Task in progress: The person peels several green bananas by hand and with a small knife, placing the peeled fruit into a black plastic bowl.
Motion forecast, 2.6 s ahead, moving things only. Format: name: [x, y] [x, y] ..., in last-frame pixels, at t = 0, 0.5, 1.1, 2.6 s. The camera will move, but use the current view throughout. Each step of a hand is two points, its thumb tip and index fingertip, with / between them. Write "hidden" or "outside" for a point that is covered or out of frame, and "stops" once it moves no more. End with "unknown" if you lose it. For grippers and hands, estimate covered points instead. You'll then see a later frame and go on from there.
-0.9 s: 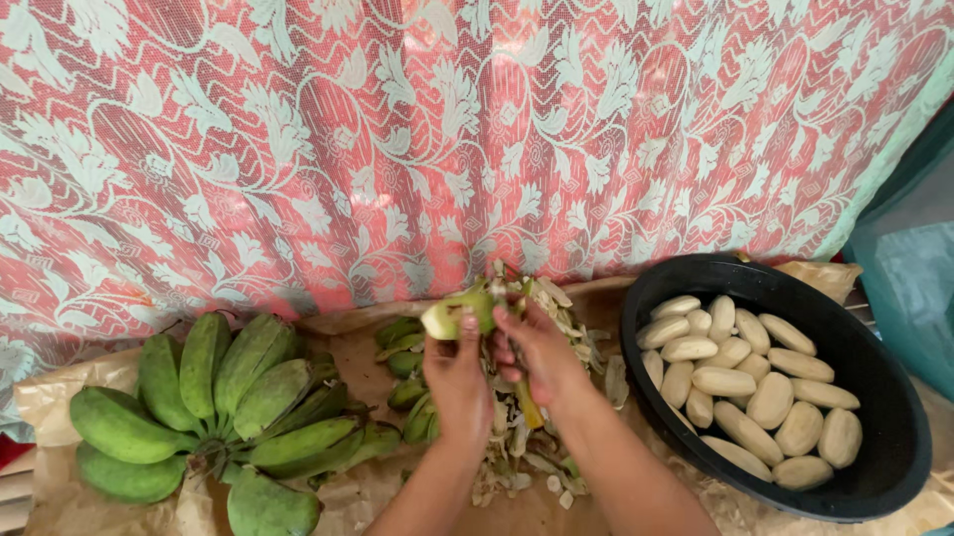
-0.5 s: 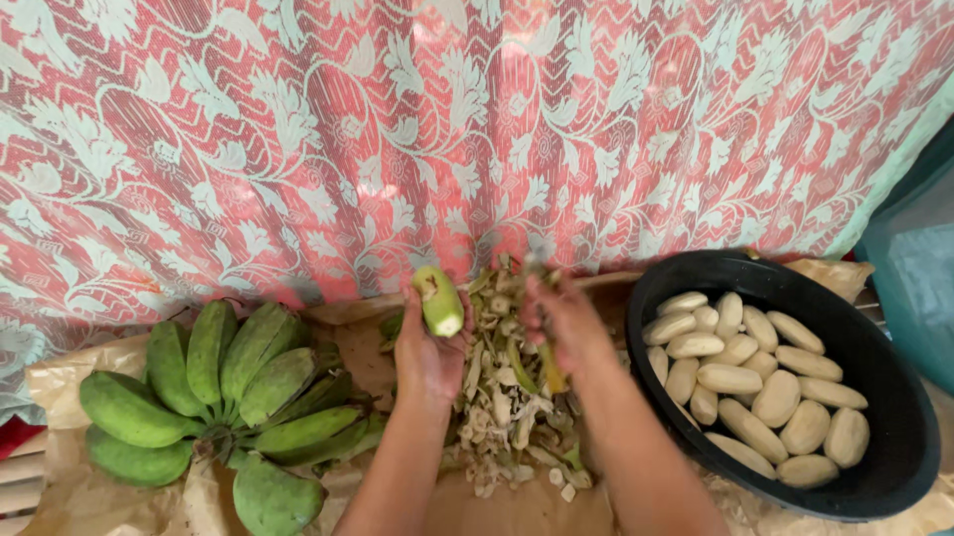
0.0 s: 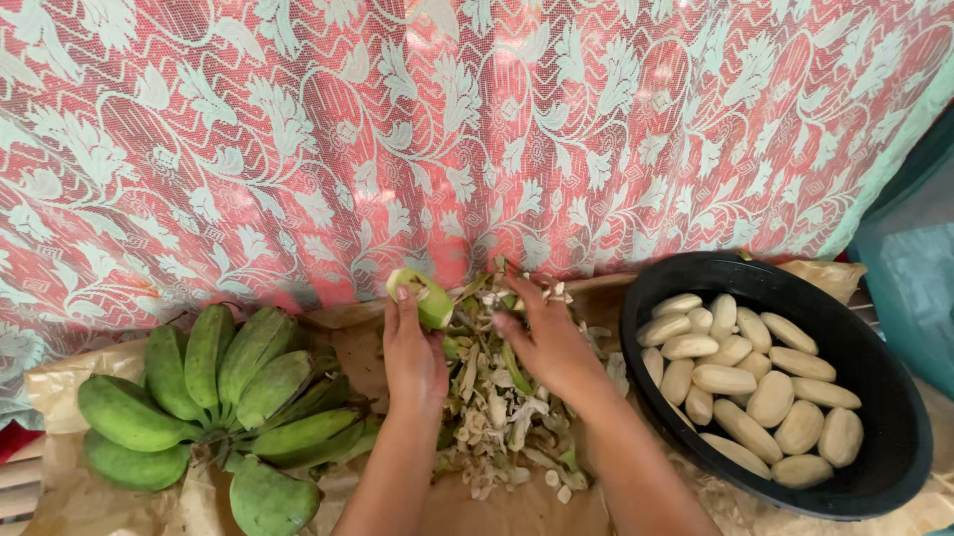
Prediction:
partly peeled green banana: [422, 296] [468, 308] [434, 297] [440, 295]
small yellow-handled knife: [526, 328] [532, 312] [518, 332] [516, 366]
left hand: [399, 293]/[406, 276] [444, 295]/[463, 283] [408, 293]/[416, 275] [420, 289]/[429, 270]
right hand: [489, 308]/[502, 259] [512, 299]/[533, 243] [504, 321]/[489, 306] [488, 321]/[471, 301]

